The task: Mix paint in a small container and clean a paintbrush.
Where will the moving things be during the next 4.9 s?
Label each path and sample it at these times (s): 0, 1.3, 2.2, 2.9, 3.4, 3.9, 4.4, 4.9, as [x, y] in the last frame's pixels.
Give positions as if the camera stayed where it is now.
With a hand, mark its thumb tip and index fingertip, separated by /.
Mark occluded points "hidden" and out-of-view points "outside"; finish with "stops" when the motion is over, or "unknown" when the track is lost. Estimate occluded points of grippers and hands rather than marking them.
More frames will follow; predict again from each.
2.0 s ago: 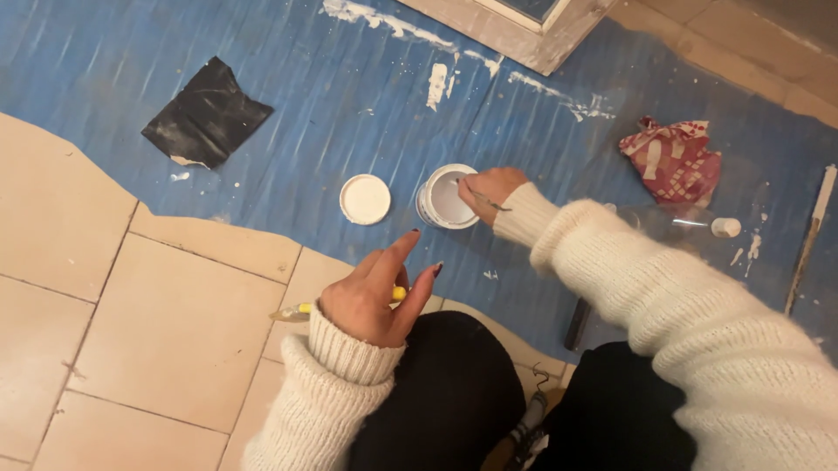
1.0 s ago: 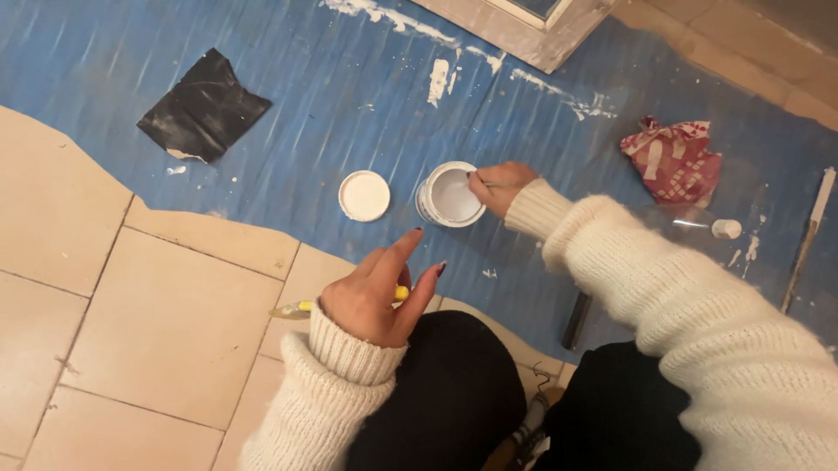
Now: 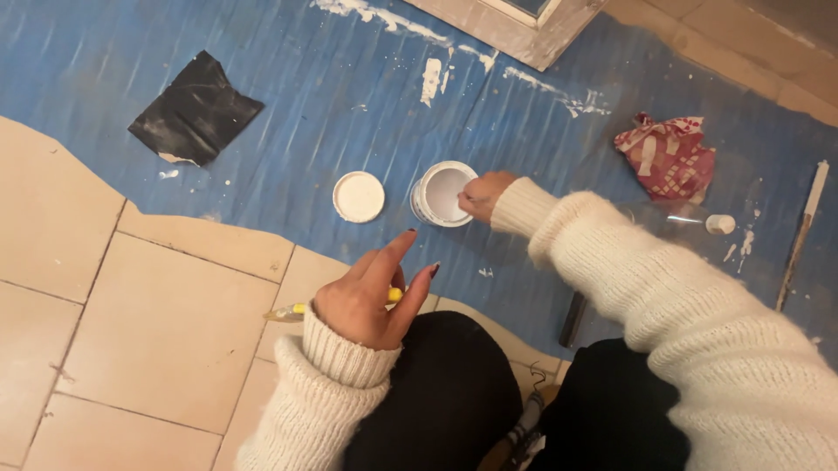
yellow-handled paintbrush: [333, 305] [332, 304] [335, 305] [334, 301] [330, 310] [315, 321] stops
thin stirring stick: [469, 200] [468, 198] [464, 194] [463, 209] [470, 203] [479, 186] [484, 185] [481, 175]
left hand: [425, 271]/[407, 234] [422, 270]/[403, 234] [425, 268]/[407, 232] [426, 265]/[407, 228] [426, 274]/[407, 235] [409, 283]/[388, 240] [415, 286]/[396, 244] [414, 284]/[394, 245]
right hand: [457, 192]/[471, 205] [456, 188]/[471, 206] [455, 189]/[465, 205] [456, 196]/[462, 204] [456, 193]/[467, 207] [464, 175]/[470, 187] stops

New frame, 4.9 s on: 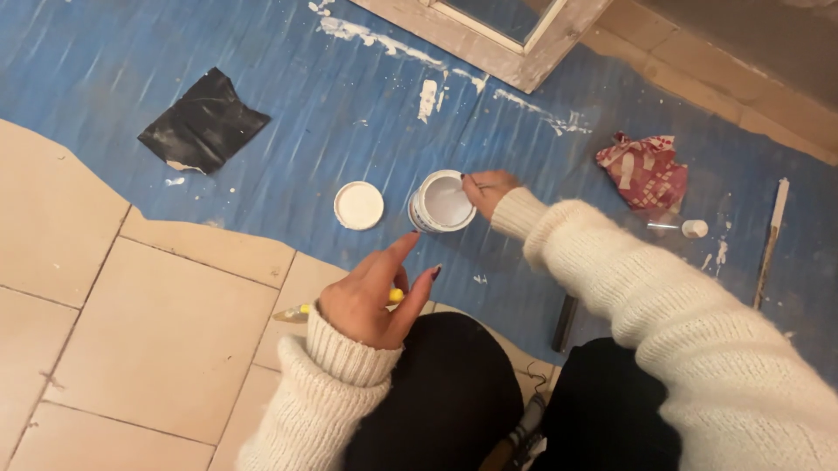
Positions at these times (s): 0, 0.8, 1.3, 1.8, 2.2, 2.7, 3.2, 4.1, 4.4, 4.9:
yellow-handled paintbrush: [338, 306] [338, 307] [340, 308] [384, 275] [383, 275] [389, 251] [380, 254] [371, 252] [385, 261] [387, 242]
thin stirring stick: [478, 186] [485, 187] [545, 167] [540, 156] [541, 161] [526, 166] [549, 157] [535, 162] [566, 148] [549, 184]
left hand: [427, 271]/[409, 234] [425, 274]/[407, 237] [424, 277]/[409, 239] [403, 277]/[386, 215] [378, 268]/[372, 212] [381, 233]/[390, 196] [394, 244]/[409, 221] [381, 244]/[393, 222] [392, 252]/[405, 229] [349, 234]/[345, 232]
right hand: [463, 186]/[468, 200] [469, 185]/[474, 203] [538, 165]/[529, 167] [533, 157]/[530, 161] [523, 166]/[519, 170] [509, 173]/[507, 174] [534, 164]/[528, 164] [523, 159]/[516, 165] [549, 148]/[541, 156] [558, 172]/[549, 179]

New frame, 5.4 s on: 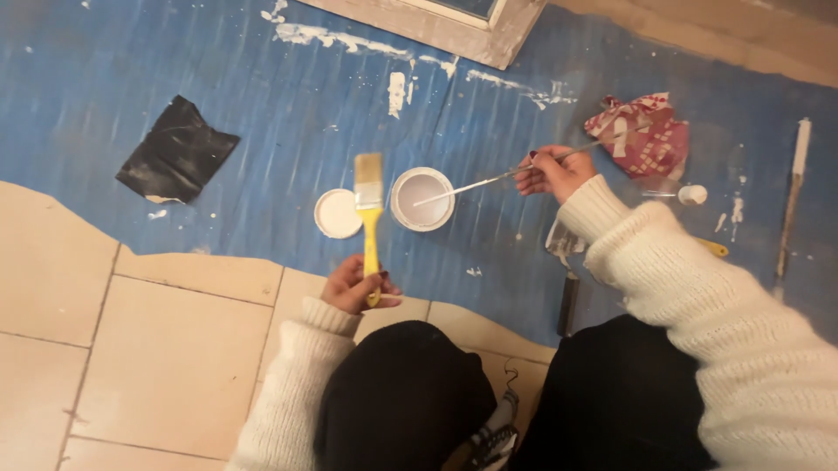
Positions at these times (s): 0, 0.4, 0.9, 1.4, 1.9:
yellow-handled paintbrush: [371, 225] [452, 233] [441, 229] [427, 235] [443, 220]
thin stirring stick: [530, 165] [540, 163] [554, 165] [580, 148] [553, 160]
left hand: [376, 274]/[377, 261] [438, 266]/[448, 276] [430, 254]/[437, 268] [417, 260]/[424, 273] [434, 246]/[442, 259]
right hand: [537, 153]/[526, 163] [546, 153]/[535, 162] [552, 155]/[541, 162] [578, 134]/[562, 145] [546, 148]/[536, 158]

